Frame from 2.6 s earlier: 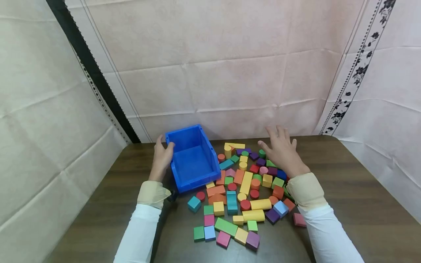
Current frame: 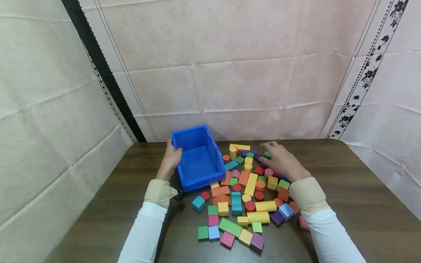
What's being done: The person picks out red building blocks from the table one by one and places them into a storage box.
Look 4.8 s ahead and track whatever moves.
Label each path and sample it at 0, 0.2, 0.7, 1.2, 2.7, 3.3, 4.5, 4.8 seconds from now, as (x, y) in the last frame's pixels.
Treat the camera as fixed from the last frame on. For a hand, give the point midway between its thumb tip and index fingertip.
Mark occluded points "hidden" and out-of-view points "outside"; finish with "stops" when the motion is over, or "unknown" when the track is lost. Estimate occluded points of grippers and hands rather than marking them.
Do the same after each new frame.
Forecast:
right hand: (259, 153) (259, 157) (257, 162) (255, 167) (254, 172) stops

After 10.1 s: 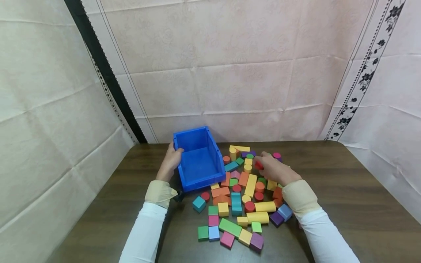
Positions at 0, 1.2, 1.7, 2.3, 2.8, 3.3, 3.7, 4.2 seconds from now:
red cylinder block: (259, 166) (259, 164) (259, 162) (258, 161) (256, 161) stops
right hand: (254, 171) (256, 170) (255, 167) (253, 166) (252, 165) (251, 163) stops

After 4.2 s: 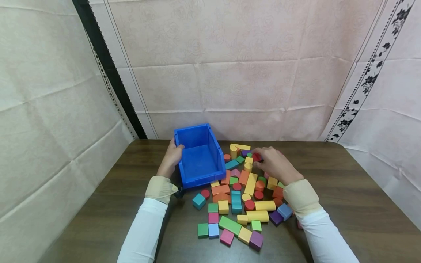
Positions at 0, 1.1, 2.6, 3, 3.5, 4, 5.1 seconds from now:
red cylinder block: (257, 157) (259, 156) (252, 155) (251, 154) stops

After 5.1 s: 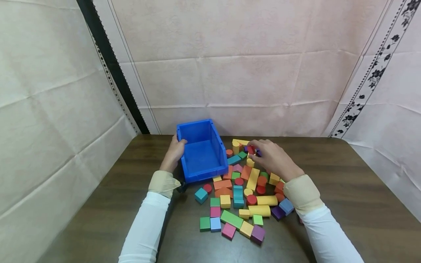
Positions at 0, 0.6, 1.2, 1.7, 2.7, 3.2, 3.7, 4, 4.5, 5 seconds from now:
red cylinder block: (251, 150) (250, 150) (248, 150) (247, 150) (240, 153) (238, 153) (236, 155) (235, 156) (231, 157) (227, 159)
right hand: (247, 153) (247, 153) (245, 153) (243, 153) (235, 156) (233, 155) (232, 158) (230, 158) (226, 160) (223, 162)

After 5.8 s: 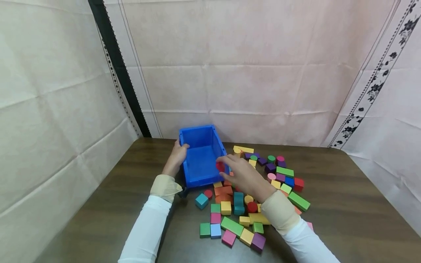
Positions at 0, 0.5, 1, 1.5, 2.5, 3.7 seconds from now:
red cylinder block: (221, 167) (216, 167) (212, 163) (209, 160) (209, 153) hidden
right hand: (217, 169) (213, 170) (208, 165) (206, 164) (207, 155) (202, 158)

